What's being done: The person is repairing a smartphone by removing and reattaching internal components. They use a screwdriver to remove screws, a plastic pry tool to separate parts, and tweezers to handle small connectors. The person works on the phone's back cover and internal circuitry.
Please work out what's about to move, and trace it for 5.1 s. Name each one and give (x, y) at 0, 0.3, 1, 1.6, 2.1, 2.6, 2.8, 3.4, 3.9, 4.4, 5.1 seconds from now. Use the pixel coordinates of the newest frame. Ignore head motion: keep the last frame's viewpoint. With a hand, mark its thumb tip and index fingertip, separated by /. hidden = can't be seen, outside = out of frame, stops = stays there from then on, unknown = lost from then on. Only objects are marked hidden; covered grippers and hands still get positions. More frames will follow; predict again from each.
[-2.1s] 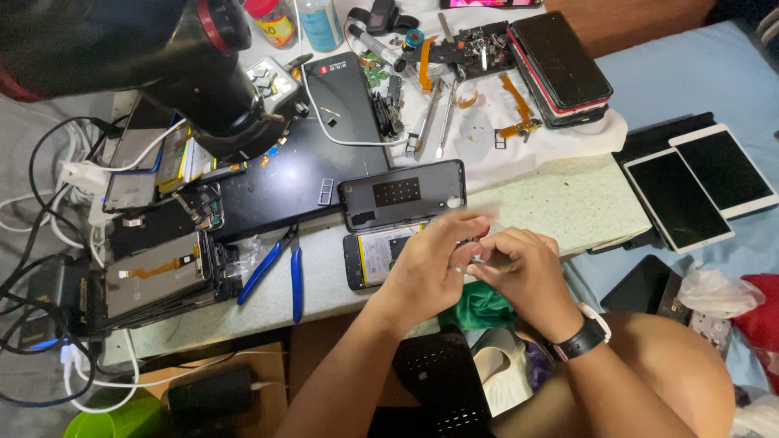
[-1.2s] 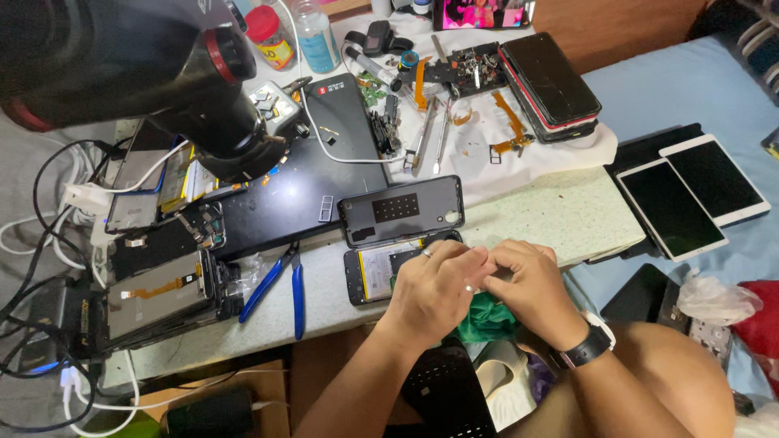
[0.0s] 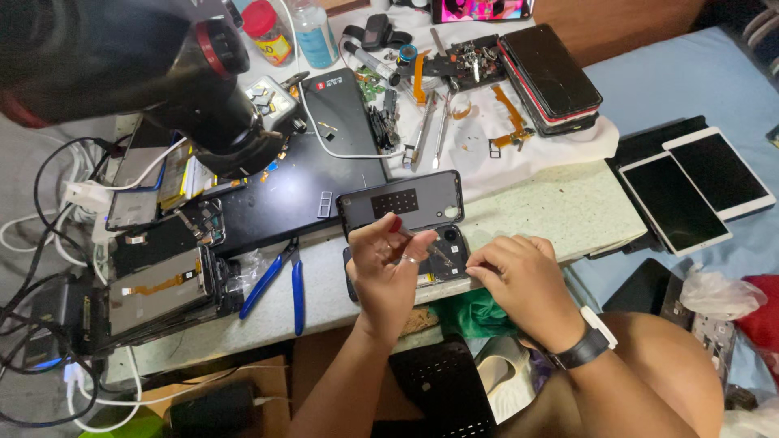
silver screwdriver with red cap: (420, 241) (411, 239) (394, 245) (408, 257) (423, 257) (422, 258) (426, 260) hidden hidden (431, 254) (435, 267)
opened smartphone with exposed battery: (410, 262) (410, 262) (410, 262) (392, 263) (395, 261) (395, 262) (395, 262) (395, 267) (394, 262) (401, 263) (401, 263)
left hand: (430, 236)/(392, 218) (415, 232)/(376, 217) (397, 241)/(365, 224) (423, 259)/(403, 247) (430, 260)/(415, 247) (432, 259)/(415, 248) (434, 265)/(419, 251) (437, 266)/(434, 246) (451, 260)/(439, 255) (435, 270)/(427, 253) (443, 270)/(427, 256)
right hand: (472, 271)/(476, 271) (473, 266)/(476, 264) (451, 277)/(449, 254) (444, 283)/(443, 266) stops

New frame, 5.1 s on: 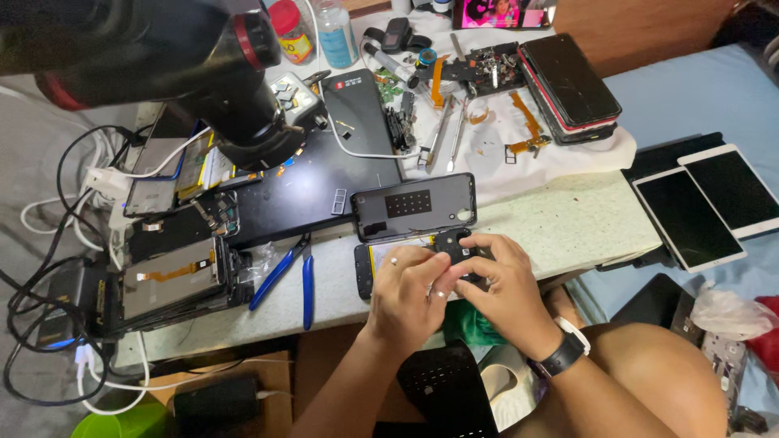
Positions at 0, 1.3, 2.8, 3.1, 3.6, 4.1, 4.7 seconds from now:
silver screwdriver with red cap: (448, 268) (443, 259) (426, 251) (434, 251) (425, 248) (461, 263) (467, 263)
left hand: (456, 271)/(441, 257) (447, 273)/(434, 250) (437, 252)/(399, 232) (445, 257)/(407, 229) (431, 252)/(397, 224) (459, 268)/(450, 241) (467, 265)/(459, 240)
right hand: (456, 285)/(457, 273) (457, 288)/(455, 271) (462, 276)/(457, 268) (463, 276)/(461, 264) (480, 258)/(472, 243) (485, 279)/(478, 263) (485, 279)/(478, 264)

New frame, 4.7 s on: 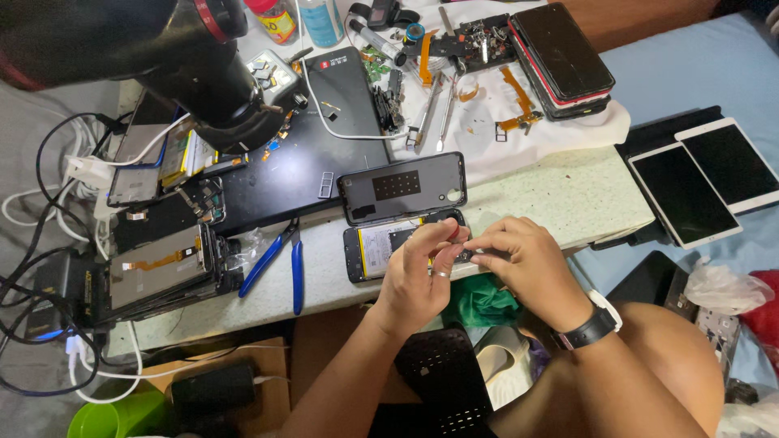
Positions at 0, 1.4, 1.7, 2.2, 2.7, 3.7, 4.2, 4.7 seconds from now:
silver screwdriver with red cap: (458, 243) (461, 243) hidden hidden hidden (481, 249) (474, 246) (466, 243)
left hand: (458, 246)/(449, 221) (467, 248)/(451, 218) (460, 270)/(475, 240) (472, 265)/(487, 230) (472, 264)/(493, 232) (463, 258)/(470, 235) (469, 256)/(482, 246) (472, 241)/(457, 225)

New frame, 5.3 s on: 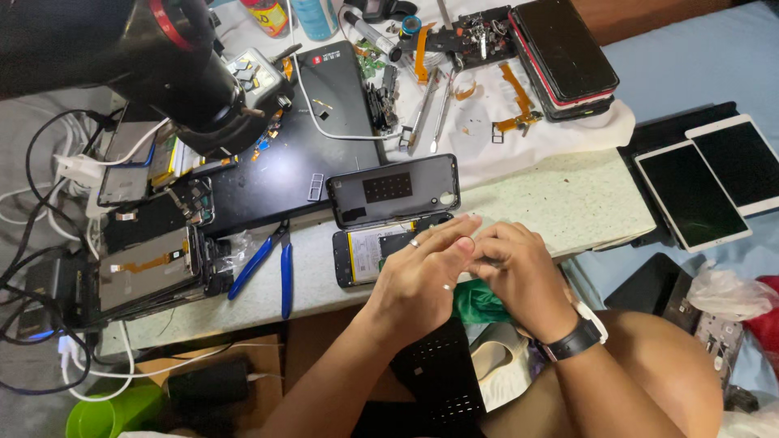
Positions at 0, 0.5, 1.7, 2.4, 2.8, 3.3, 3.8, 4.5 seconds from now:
silver screwdriver with red cap: hidden hidden hidden (461, 254) (442, 242) (391, 230) (387, 223) (418, 244)
left hand: (460, 263)/(458, 248) (453, 265)/(457, 252) (466, 260)/(457, 246) (467, 263)/(455, 243) (450, 242)/(434, 218) (379, 219)/(346, 200) (377, 216)/(345, 199) (419, 250)/(389, 233)
right hand: (467, 265)/(471, 256) (467, 265)/(467, 256) (468, 265)/(467, 260) (467, 265)/(464, 255) (461, 268)/(459, 253) (467, 277)/(453, 265) (459, 275)/(468, 262) (460, 262)/(459, 242)

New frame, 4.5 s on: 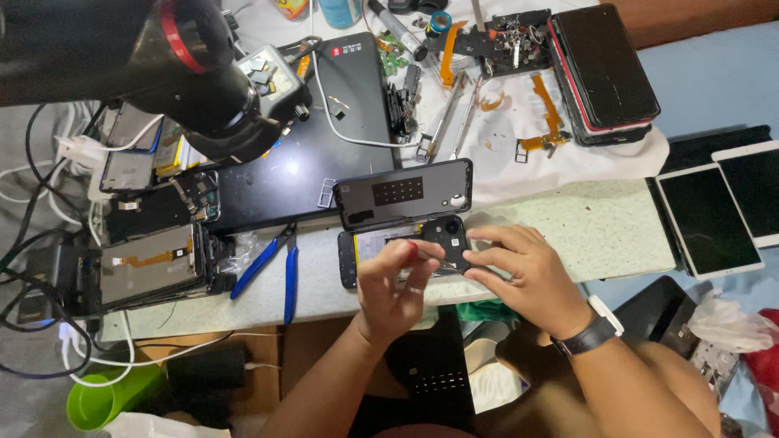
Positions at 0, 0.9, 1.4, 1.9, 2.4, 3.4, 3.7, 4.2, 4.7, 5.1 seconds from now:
silver screwdriver with red cap: (431, 259) hidden hidden hidden hidden hidden hidden hidden (385, 242) (384, 255)
left hand: (430, 263)/(402, 248) (473, 295)/(481, 288) (473, 307)/(472, 300) (463, 289)/(453, 287) (466, 284)/(461, 276) (461, 285)/(452, 285) (483, 288)/(484, 277) (478, 266)/(479, 255) (364, 257)/(357, 257) (376, 266)/(368, 267)
right hand: (471, 278)/(472, 258) (485, 275)/(477, 256) (484, 274)/(475, 247) (485, 275)/(482, 261) (486, 273)/(485, 262) (486, 275)/(483, 263) (484, 273)/(481, 252) (480, 271)/(483, 256) (486, 286)/(468, 276) (489, 288)/(468, 271)

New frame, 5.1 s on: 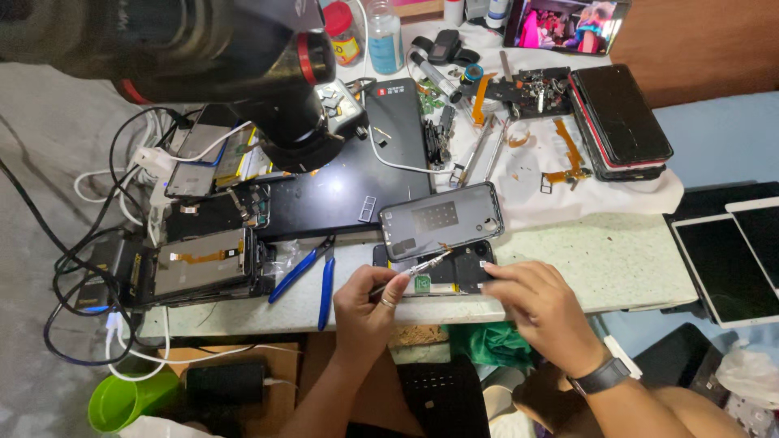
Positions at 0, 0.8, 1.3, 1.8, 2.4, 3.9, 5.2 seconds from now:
silver screwdriver with red cap: (414, 269) (388, 236) (451, 187) (500, 153) (473, 138) (518, 270) (518, 270)
left hand: (406, 278)/(398, 280) (398, 289)/(392, 278) (420, 285)/(416, 278) (426, 292)/(424, 285) (427, 293)/(425, 290) outside outside
right hand: (510, 307)/(491, 288) (402, 284)/(410, 286) (493, 234)/(492, 220) (521, 166)/(530, 157) (511, 164)/(512, 151) (508, 249)/(508, 239) (486, 246)/(486, 241)

